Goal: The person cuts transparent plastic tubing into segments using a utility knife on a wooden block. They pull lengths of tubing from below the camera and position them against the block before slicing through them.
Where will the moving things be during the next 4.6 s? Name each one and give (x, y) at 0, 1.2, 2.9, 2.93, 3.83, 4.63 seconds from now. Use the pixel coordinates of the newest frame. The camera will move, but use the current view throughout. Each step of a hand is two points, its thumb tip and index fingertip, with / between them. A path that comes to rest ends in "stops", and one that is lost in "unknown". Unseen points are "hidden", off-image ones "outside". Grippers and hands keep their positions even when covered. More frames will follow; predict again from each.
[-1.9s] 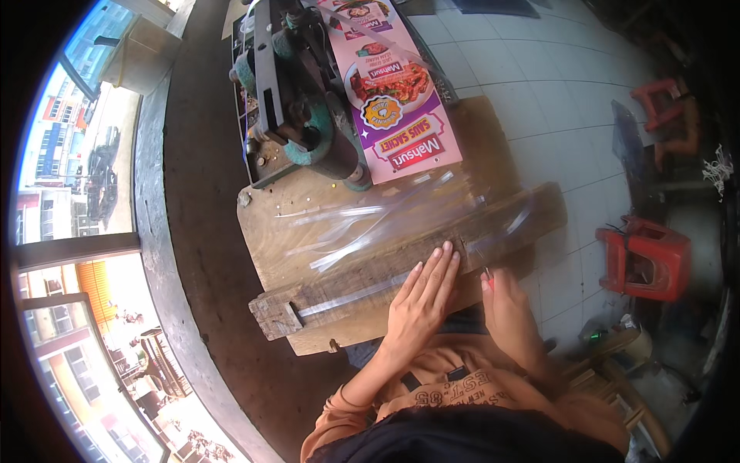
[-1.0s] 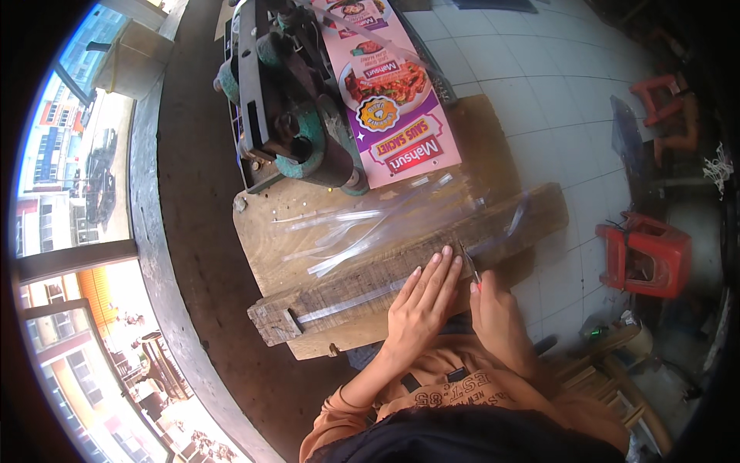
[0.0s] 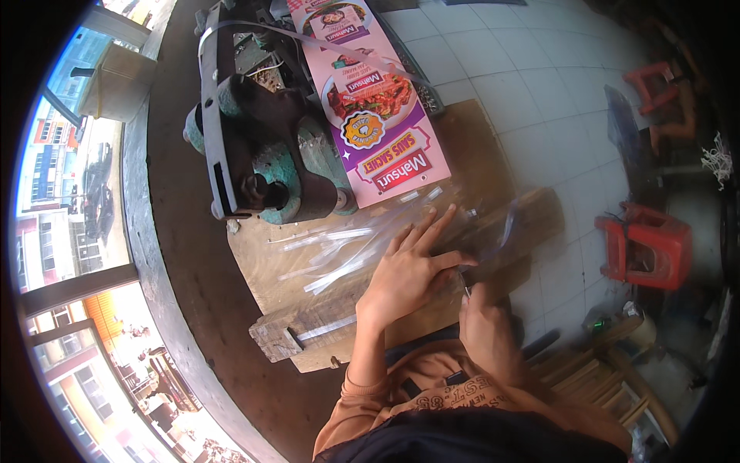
red utility knife: (468, 293) (486, 304) (405, 332) (389, 334) (330, 329) (326, 328)
transparent plastic tubing length: (476, 260) (481, 258) (364, 330) (350, 337) (389, 292) (394, 290)
left hand: (449, 276)/(469, 260) (450, 274)/(470, 259) (321, 328)/(316, 321) (314, 333)/(309, 326) (308, 338)/(300, 336) (340, 343)/(315, 331)
right hand: (464, 301)/(475, 294) (475, 304)/(485, 303) (393, 335)/(384, 322) (379, 335)/(372, 321) (329, 327)/(325, 317) (324, 329)/(325, 319)

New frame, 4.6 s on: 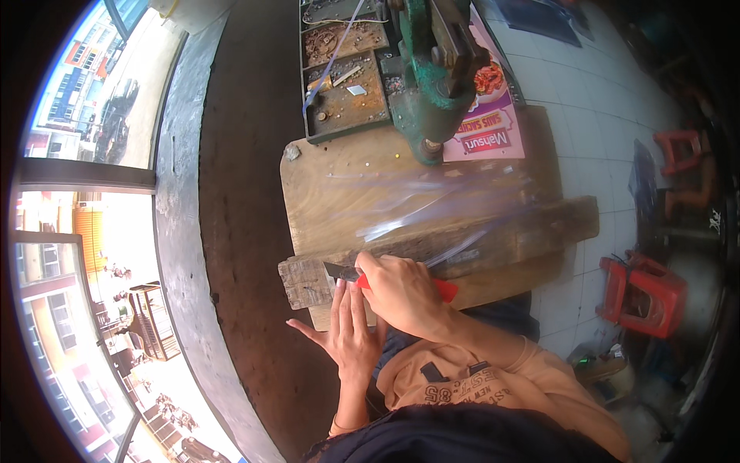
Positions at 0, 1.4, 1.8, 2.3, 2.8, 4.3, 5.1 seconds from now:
red utility knife: (368, 280) (548, 230) (550, 223) (568, 263) (516, 278) (505, 272) (549, 253)
transparent plastic tubing length: (445, 255) (493, 250) (526, 238) (529, 237) (532, 236) (536, 239) (548, 230)
left hand: (371, 305)/(350, 284) (382, 307)/(384, 274) (505, 243)/(524, 233) (502, 248)/(524, 238) (496, 253)/(525, 237) (499, 259)/(524, 243) (494, 253)/(512, 230)
right hand: (365, 281)/(369, 270) (533, 237)/(549, 233) (533, 235)/(549, 231) (561, 253)/(571, 241) (507, 276)/(517, 274) (500, 274)/(513, 278) (544, 244)/(550, 234)

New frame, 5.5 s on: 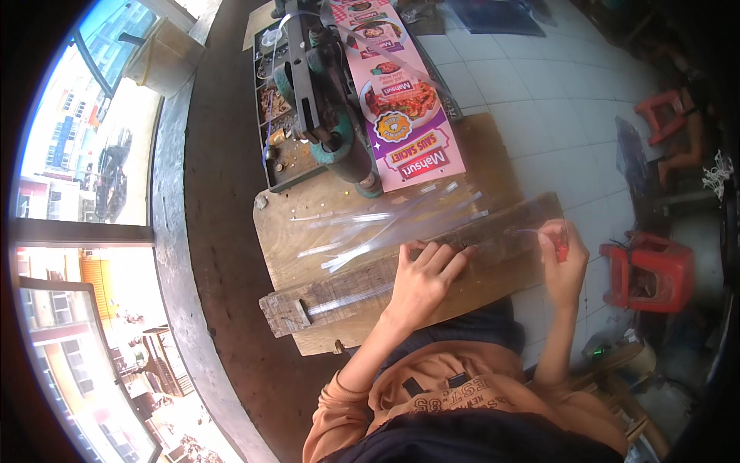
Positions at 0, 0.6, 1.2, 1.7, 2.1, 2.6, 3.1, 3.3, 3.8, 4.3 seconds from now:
red utility knife: (561, 249) (624, 272) (656, 311) (657, 312) (628, 275) (376, 297) (343, 304) (339, 305) (334, 308) (525, 244)
transparent plastic tubing length: (532, 231) (619, 247) (662, 285) (663, 288) (564, 308) (342, 307) (324, 311) (323, 312) (320, 312) (427, 286)
short transparent tubing segment: (376, 292) (406, 174) (398, 217) hidden hidden hidden hidden hidden hidden hidden
left hand: (452, 271)/(465, 252) (467, 215)/(488, 195) (453, 313)/(467, 297) (435, 306)/(449, 292) (445, 307)/(463, 294) (324, 328)/(322, 320) (317, 324)/(309, 320) (317, 327)/(308, 321) (334, 328)/(322, 313) (337, 338)/(325, 311)
right hand: (543, 234)/(547, 235) (647, 241)/(645, 239) (693, 303)/(691, 300) (687, 305)/(683, 304) (614, 256)/(614, 254) (357, 303)/(365, 298) (329, 308)/(337, 299) (327, 310)/(335, 300) (331, 309)/(342, 304) (503, 256)/(518, 253)

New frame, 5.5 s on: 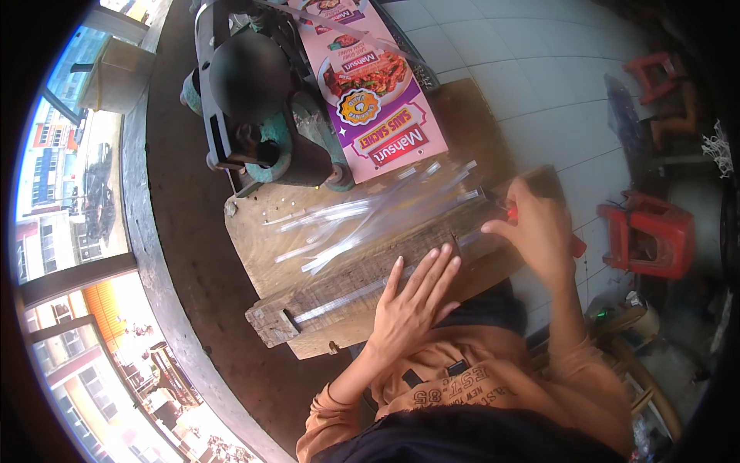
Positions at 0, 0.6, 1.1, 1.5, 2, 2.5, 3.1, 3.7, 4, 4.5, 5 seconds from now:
red utility knife: (512, 215) (517, 284) (481, 271) (477, 273) (470, 271) (467, 270) (467, 265) (467, 265) (460, 259) (467, 266) (532, 240)
transparent plastic tubing length: (465, 241) (468, 236) (466, 243) (466, 244) (467, 243) (468, 242) (482, 238) (487, 238) (484, 233) (490, 234) (499, 227)
left hand: (449, 303)/(451, 263) (441, 284)/(449, 249) (433, 282)/(450, 249) (434, 280)/(449, 253) (438, 282)/(449, 253) (444, 280)/(450, 253) (455, 257)/(476, 246) (456, 264)/(478, 243) (450, 261)/(474, 239) (455, 259)/(477, 239) (455, 256)/(477, 239)
right hand: (490, 224)/(513, 202) (508, 271)/(523, 249) (476, 278)/(482, 263) (471, 278)/(479, 272) (464, 278)/(474, 275) (462, 283)/(474, 274) (466, 279)/(479, 269) (469, 277)/(479, 267) (461, 270)/(470, 262) (464, 275)/(477, 276) (516, 231)/(522, 220)

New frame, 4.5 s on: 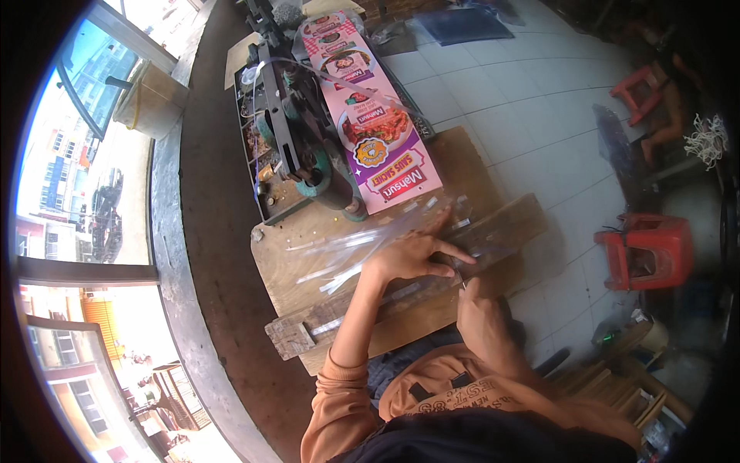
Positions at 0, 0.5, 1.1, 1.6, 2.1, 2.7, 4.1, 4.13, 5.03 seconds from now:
red utility knife: (464, 285) (519, 257) (618, 230) (646, 169) (454, 130) (385, 131) (438, 103) (442, 102) (550, 41)
transparent plastic tubing length: (482, 256) (490, 250) (630, 182) (560, 161) (402, 141) (347, 144) stops
long transparent plastic tubing: (324, 75) (324, 75) (324, 75) (324, 75) (324, 75) (324, 75) (324, 75) (324, 75) (363, 33)
left hand: (452, 278)/(470, 259) (452, 276)/(470, 259) (426, 461)/outside outside (338, 350)/(334, 344) (286, 167)/(266, 155) (263, 221)/(249, 191) (269, 219)/(255, 188) (235, 236)/(230, 214)
right hand: (461, 292)/(473, 292) (505, 251)/(509, 241) (623, 203)/(622, 202) (647, 122)/(641, 111) (409, 141)/(412, 140) (347, 153)/(351, 145) (401, 111)/(402, 102) (404, 109)/(406, 101) (559, 0)/outside

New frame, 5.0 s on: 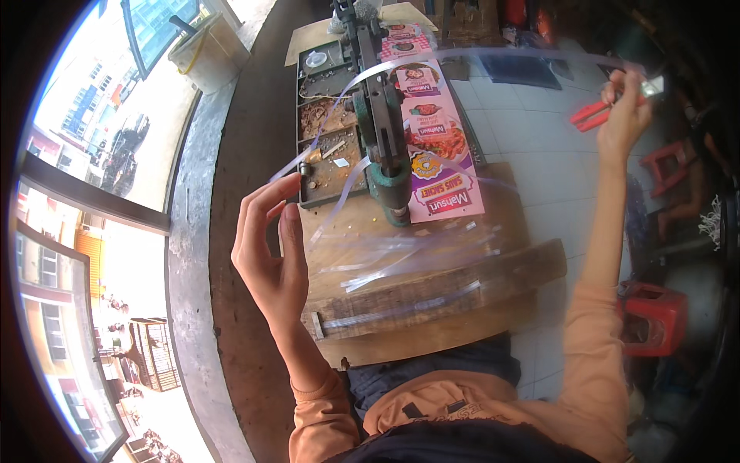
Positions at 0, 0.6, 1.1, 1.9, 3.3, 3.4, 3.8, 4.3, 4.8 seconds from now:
red utility knife: (610, 108) (709, 214) (658, 253) (500, 296) (406, 329) (398, 329) (375, 328) stops
long transparent plastic tubing: (451, 52) (508, 155) (529, 339) (452, 303) (371, 339) (351, 344) (338, 327) (341, 321) (355, 325)
left hand: (294, 202)/(295, 179) (622, 233)/(620, 216) (500, 356)/(494, 350) (457, 359)/(448, 357) (374, 342)/(366, 339) (343, 338)/(336, 335) (325, 336)/(316, 329) (324, 337)/(317, 329) (383, 352)/(351, 330)

